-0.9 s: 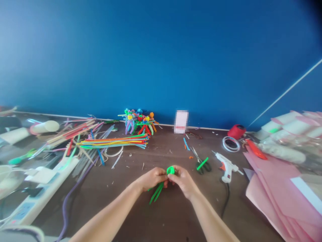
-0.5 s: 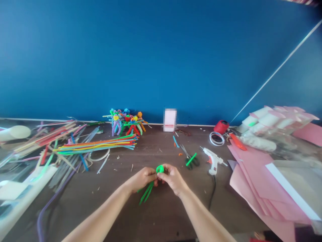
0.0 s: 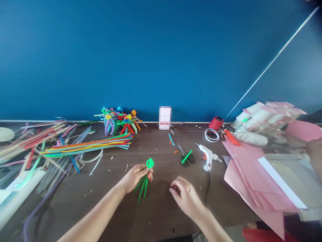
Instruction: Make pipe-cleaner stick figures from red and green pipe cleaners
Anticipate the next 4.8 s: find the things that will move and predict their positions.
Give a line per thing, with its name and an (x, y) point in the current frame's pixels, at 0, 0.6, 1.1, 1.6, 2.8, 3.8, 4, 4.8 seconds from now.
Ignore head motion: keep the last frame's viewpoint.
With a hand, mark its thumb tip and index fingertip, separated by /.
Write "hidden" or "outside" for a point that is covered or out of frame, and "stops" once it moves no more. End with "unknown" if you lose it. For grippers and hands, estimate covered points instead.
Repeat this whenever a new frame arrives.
short green pipe cleaner: (187, 157) (187, 158) (154, 169) (153, 169) (150, 169) (150, 166) stops
left hand: (151, 169)/(152, 174) (151, 167)/(152, 171) (153, 171)/(154, 175) (154, 170)/(152, 175) (149, 167)/(147, 166) (151, 163)/(148, 166) stops
right hand: (173, 189)/(172, 191) (187, 152)/(189, 154) (153, 166)/(151, 168) (154, 169)/(152, 171) (155, 170)/(153, 172) (152, 169)/(151, 170) stops

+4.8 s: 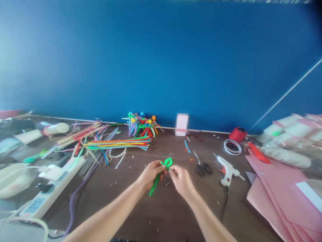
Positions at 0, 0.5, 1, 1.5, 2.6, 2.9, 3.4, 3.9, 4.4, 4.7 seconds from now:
green pipe-cleaner figure with looped head: (161, 173) (162, 173) (169, 182) (162, 179) (162, 178) (170, 183) (163, 180) (162, 179) (165, 181) (165, 181)
short green pipe cleaner: (167, 167) (167, 168) (173, 175) (169, 171) (167, 172) (171, 179) (168, 172) stops
left hand: (168, 166)/(164, 168) (167, 169)/(164, 172) (167, 184)/(169, 189) (166, 169)/(162, 173) (168, 170)/(165, 175) (169, 186)/(169, 189) (169, 171)/(167, 175) (168, 169)/(167, 172) stops
right hand: (170, 170)/(167, 173) (172, 173)/(169, 175) (174, 174)/(173, 177) (168, 171)/(170, 178) (173, 175)/(171, 180) (172, 174)/(174, 178) (171, 175)/(170, 181) (179, 174)/(177, 165) (175, 172)/(175, 178) (178, 173)/(174, 175)

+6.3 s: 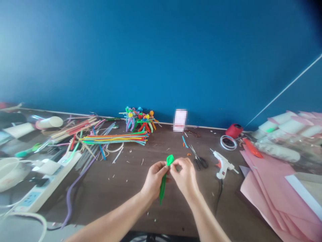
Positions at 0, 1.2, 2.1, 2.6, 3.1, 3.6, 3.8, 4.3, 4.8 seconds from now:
green pipe-cleaner figure with looped head: (165, 175) (169, 180) (171, 175) (171, 174) (169, 173) (166, 173) (166, 171) (164, 175) (166, 179)
left hand: (170, 165)/(170, 166) (169, 170)/(170, 168) (171, 169)/(169, 167) (170, 168)/(170, 168) (168, 167)/(170, 167) (165, 169)/(166, 173) (163, 170)/(167, 172) (165, 164)/(162, 167) (165, 171)/(165, 175)
right hand: (174, 165)/(173, 169) (171, 169)/(173, 168) (170, 166)/(173, 172) (170, 168)/(170, 171) (169, 166)/(169, 168) (169, 170)/(169, 173) (166, 169)/(169, 174) (170, 168)/(168, 164) (170, 170)/(170, 175)

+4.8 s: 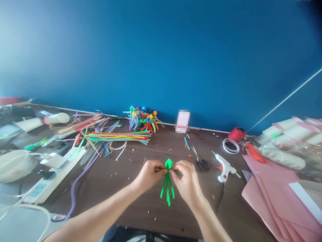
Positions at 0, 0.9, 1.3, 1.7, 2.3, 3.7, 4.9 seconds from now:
green pipe-cleaner figure with looped head: (168, 178) (170, 187) (165, 179) (166, 182) (163, 172) (166, 167) (163, 164)
short green pipe cleaner: (172, 170) (174, 181) (170, 175) (167, 174) (166, 162) (168, 158) (167, 159)
left hand: (167, 170)/(166, 175) (167, 181)/(172, 187) (170, 175)/(170, 176) (169, 176)/(170, 179) (166, 162)/(165, 165) (164, 158)/(167, 162) (162, 159)/(165, 164)
right hand: (172, 170)/(172, 174) (175, 182)/(175, 186) (180, 171)/(177, 162) (176, 171)/(170, 166) (176, 165)/(177, 156) (168, 172)/(165, 175) (168, 159)/(167, 161)

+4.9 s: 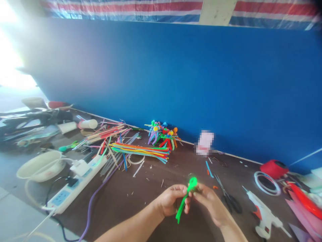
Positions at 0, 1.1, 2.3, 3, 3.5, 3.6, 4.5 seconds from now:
green pipe-cleaner figure with looped head: (187, 195) (170, 173) (170, 167) (182, 188) (182, 192) (182, 192) (182, 186)
short green pipe cleaner: (192, 189) (167, 166) (166, 161) (180, 178) (180, 181) (181, 181) (186, 180)
long green pipe cleaner: hidden (141, 148) (237, 179) (193, 182) (195, 183) (195, 186) (204, 188)
left hand: (186, 189)/(189, 195) (169, 172)/(171, 172) (170, 166)/(171, 164) (185, 183)/(186, 183) (188, 190)/(187, 186) (187, 188)/(188, 186) (183, 180)/(188, 182)
right hand: (194, 190)/(191, 192) (166, 149)/(165, 150) (270, 216)/(273, 226) (188, 202)/(191, 212) (186, 199)/(190, 208) (192, 195)/(194, 199) (200, 196)/(196, 199)

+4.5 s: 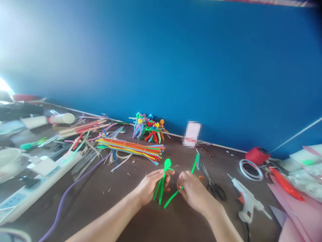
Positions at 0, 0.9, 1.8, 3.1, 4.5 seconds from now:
green pipe-cleaner figure with looped head: (164, 177) (173, 176) (172, 181) (170, 180) (169, 178)
short green pipe cleaner: (169, 170) (176, 165) (175, 170) (173, 172) (170, 171)
long green pipe cleaner: (189, 177) (198, 193) (177, 177) (175, 175) (174, 175)
left hand: (164, 171)/(171, 173) (177, 170)/(174, 168) (174, 174)/(175, 173) (174, 171)/(172, 174) (172, 172)/(171, 180)
right hand: (184, 187)/(180, 189) (177, 175)/(178, 179) (177, 173)/(177, 184) (176, 175)/(175, 181) (177, 175)/(177, 178)

